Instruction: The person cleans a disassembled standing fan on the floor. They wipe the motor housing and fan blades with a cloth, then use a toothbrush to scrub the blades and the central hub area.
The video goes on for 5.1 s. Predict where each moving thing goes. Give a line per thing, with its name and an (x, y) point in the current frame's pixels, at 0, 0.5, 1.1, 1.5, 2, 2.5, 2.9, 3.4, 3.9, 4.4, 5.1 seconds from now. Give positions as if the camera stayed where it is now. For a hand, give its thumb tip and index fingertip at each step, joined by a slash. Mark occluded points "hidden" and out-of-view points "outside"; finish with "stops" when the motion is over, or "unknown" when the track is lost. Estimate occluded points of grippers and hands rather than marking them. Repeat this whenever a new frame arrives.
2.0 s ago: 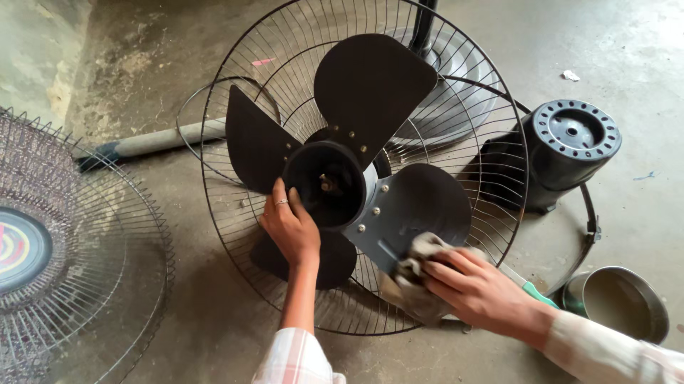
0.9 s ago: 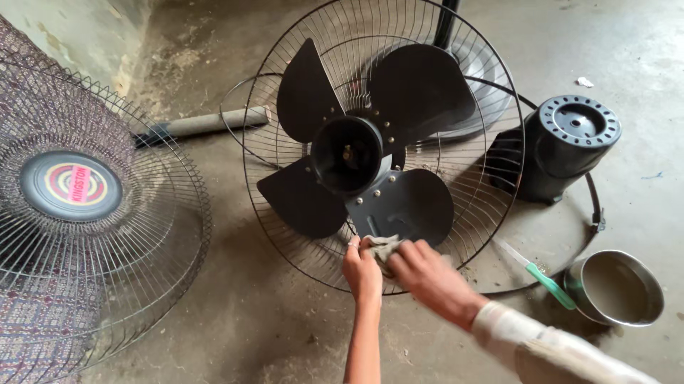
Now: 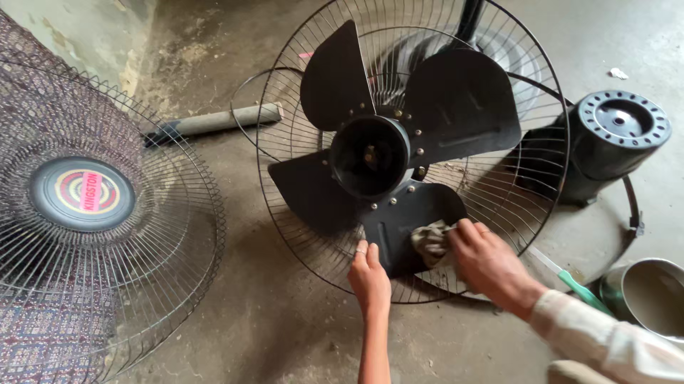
black four-blade fan propeller: (370, 156) (363, 156) (368, 154) (365, 148) (367, 158) (354, 147) (360, 156) (354, 157) (361, 156) stops
dirty beige cloth: (432, 242) (401, 268) (385, 261) (392, 229) (487, 175) (417, 130) (432, 207) (411, 177) (405, 197) (419, 172) (408, 124)
left hand: (373, 246)/(368, 242) (372, 246)/(365, 242) (365, 244)/(359, 238) (360, 209)/(346, 204) (364, 169)/(343, 155) (377, 170)/(352, 159) (372, 178)/(353, 164) (384, 174)/(351, 164) (386, 178)/(355, 162) (386, 180)/(357, 161) (386, 185)/(362, 159)
right hand: (464, 267)/(460, 250) (417, 290)/(401, 261) (405, 278)/(397, 263) (416, 257)/(405, 232) (506, 172)/(465, 120) (444, 156)/(432, 109) (458, 232)/(436, 214) (433, 195)/(419, 183) (422, 215)/(403, 200) (419, 174)/(416, 156) (428, 149)/(406, 129)

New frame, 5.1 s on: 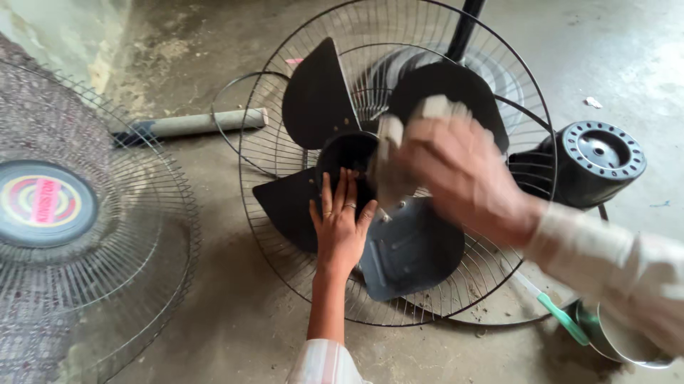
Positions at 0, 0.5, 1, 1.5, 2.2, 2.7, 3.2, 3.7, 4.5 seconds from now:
dirty beige cloth: (404, 149) (412, 197) (434, 160) (447, 178) (439, 129) (481, 162) (445, 121) (436, 132) (456, 188)
left hand: (376, 204)/(352, 175) (371, 209)/(355, 177) (358, 202)/(350, 175) (351, 202)/(350, 172) stops
right hand: (423, 176)/(402, 155) (441, 208)/(429, 190) (420, 193)/(411, 156) (457, 155)/(441, 122) (461, 126)/(456, 89) (467, 156)/(463, 159) (418, 158)/(406, 149) (422, 152)/(410, 139) (457, 149)/(441, 153)

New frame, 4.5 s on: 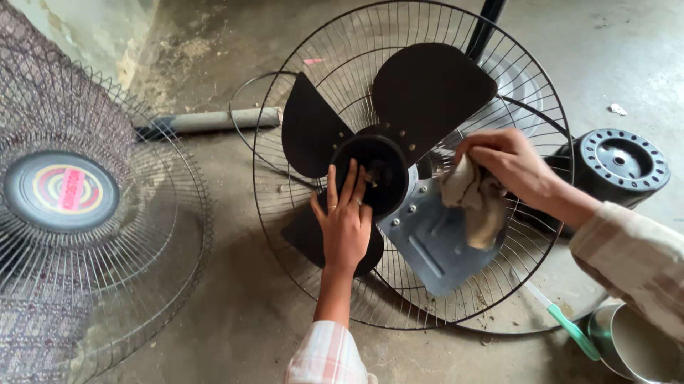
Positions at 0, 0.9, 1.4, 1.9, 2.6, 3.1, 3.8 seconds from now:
dirty beige cloth: (472, 194) (433, 189) (436, 203) (471, 160) (435, 175) (501, 157) (424, 198)
left hand: (363, 205)/(362, 172) (364, 206)/(362, 172) (365, 207)/(365, 171) (361, 207)/(363, 172) (364, 210)/(359, 174) (359, 203)/(364, 165) (352, 195)/(365, 165)
right hand: (473, 154)/(457, 158) (438, 156)/(431, 134) (427, 182)/(421, 158) (480, 119)/(473, 122) (410, 146)/(405, 139) (509, 137)/(492, 138) (430, 175)/(428, 162)

